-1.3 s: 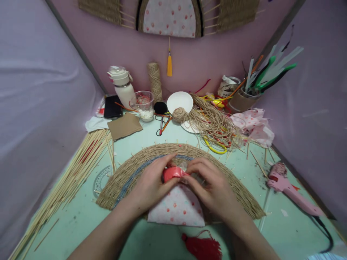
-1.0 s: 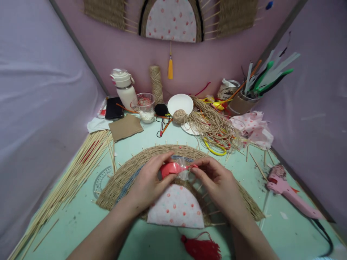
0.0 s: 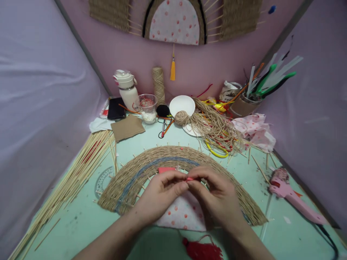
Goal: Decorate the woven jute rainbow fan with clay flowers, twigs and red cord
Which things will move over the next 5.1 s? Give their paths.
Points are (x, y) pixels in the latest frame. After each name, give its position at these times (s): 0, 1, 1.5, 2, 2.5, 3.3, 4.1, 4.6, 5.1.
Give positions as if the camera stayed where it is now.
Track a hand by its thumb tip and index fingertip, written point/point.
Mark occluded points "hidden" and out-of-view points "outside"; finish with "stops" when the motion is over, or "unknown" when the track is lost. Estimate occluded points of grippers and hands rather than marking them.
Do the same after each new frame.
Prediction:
red clay in clear plastic packet: (167, 170) (167, 170) (167, 170) (167, 170) (167, 170) (167, 178) (163, 180) (163, 180) hidden
small red clay piece: (189, 178) (181, 177) (183, 178) (161, 163) (167, 166) (168, 166) (165, 163) hidden hidden
left hand: (190, 182)/(190, 180) (185, 179)/(183, 173) (187, 181)/(183, 178) (167, 163)/(163, 163) (171, 164)/(167, 168) (168, 166)/(172, 167) (169, 165)/(170, 158) (171, 168)/(171, 156) (175, 168)/(176, 154)
right hand: (190, 178)/(189, 179) (192, 178)/(185, 173) (189, 181)/(182, 178) (195, 179)/(196, 186) (177, 176)/(177, 179) (179, 176)/(176, 177) (181, 175)/(180, 174) (185, 174)/(182, 173) (174, 178)/(168, 172)

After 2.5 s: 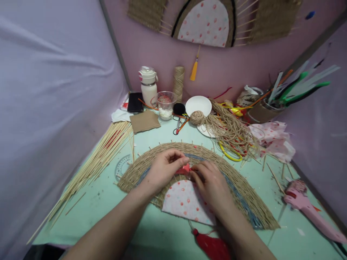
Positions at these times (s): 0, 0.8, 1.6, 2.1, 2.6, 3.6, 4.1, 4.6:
small red clay piece: (185, 159) (184, 159) (183, 157) hidden hidden hidden hidden (175, 170)
left hand: (191, 157)/(186, 161) (186, 159)/(188, 161) (187, 158)/(187, 152) (192, 160)/(190, 150) (196, 161)/(194, 150) (160, 141)/(185, 141) stops
right hand: (192, 170)/(191, 173) (193, 171)/(190, 172) (196, 170)/(195, 169) (202, 169)/(199, 168) (193, 170)/(189, 164) (167, 208)/(170, 165) stops

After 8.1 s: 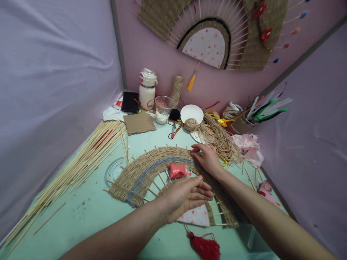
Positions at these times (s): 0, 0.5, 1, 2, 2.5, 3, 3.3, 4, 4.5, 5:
left hand: (200, 174)/(210, 188) (200, 174)/(210, 189) (201, 175)/(211, 189) (202, 175)/(211, 189) (201, 174)/(211, 189) (168, 145)/(178, 151) (168, 145)/(178, 149) (205, 176)/(197, 184) (178, 157)/(181, 159) (187, 174)/(184, 168)
right hand: (192, 152)/(191, 147) (192, 152)/(190, 148) (194, 152)/(191, 149) (195, 155)/(192, 153) (205, 155)/(200, 150) (200, 173)/(193, 171) (194, 197)/(192, 201) (205, 181)/(201, 177) (204, 173)/(200, 171) (200, 174)/(195, 170)

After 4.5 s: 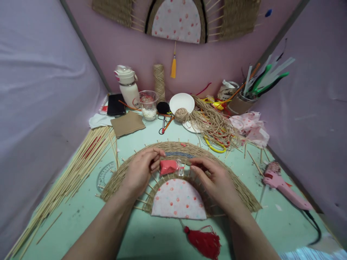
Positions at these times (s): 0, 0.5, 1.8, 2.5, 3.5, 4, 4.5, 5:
red clay in clear plastic packet: (169, 167) (174, 167) (179, 167) (173, 168) (177, 164) stops
small red clay piece: hidden hidden (194, 171) (204, 163) (185, 177) (186, 173) (178, 170) (180, 168)
left hand: (160, 154)/(165, 155) (177, 169)/(174, 163) (184, 170)/(182, 163) (179, 173)/(176, 157) (191, 174)/(184, 166) (190, 171)/(188, 179) (183, 166)/(182, 173) (183, 166)/(184, 156)
right hand: (192, 166)/(188, 164) (189, 167)/(184, 164) (193, 171)/(189, 169) (201, 162)/(201, 165) (186, 179)/(178, 176) (189, 176)/(179, 169) (196, 171)/(189, 164) (198, 168)/(191, 165)

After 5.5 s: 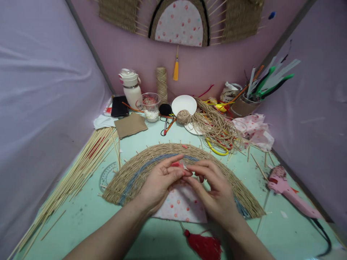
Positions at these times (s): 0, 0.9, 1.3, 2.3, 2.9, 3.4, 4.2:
small red clay piece: (184, 172) (166, 168) hidden hidden (167, 175) hidden hidden
left hand: (186, 169)/(184, 155) (140, 146)/(170, 141) (143, 145)/(173, 144) (148, 149)/(177, 146) (146, 148)/(175, 145) (147, 148)/(174, 145) (155, 151)/(179, 149)
right hand: (191, 176)/(186, 169) (160, 217)/(160, 172) (161, 218)/(162, 170) (164, 214)/(161, 175) (168, 201)/(165, 175) (169, 198)/(163, 179) (167, 204)/(161, 176)

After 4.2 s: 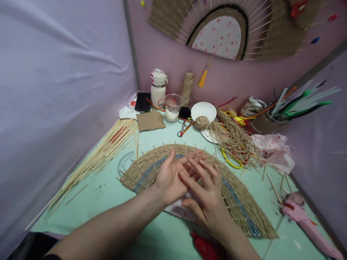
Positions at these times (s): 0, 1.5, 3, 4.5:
small red clay piece: hidden (194, 180) (194, 148) (196, 149)
left hand: (175, 148)/(199, 151) (180, 149)/(204, 158) (221, 195)/(223, 196) (221, 195)/(222, 195)
right hand: (184, 199)/(181, 172) (201, 184)/(195, 180) (195, 149)/(192, 149) (200, 150)/(194, 151)

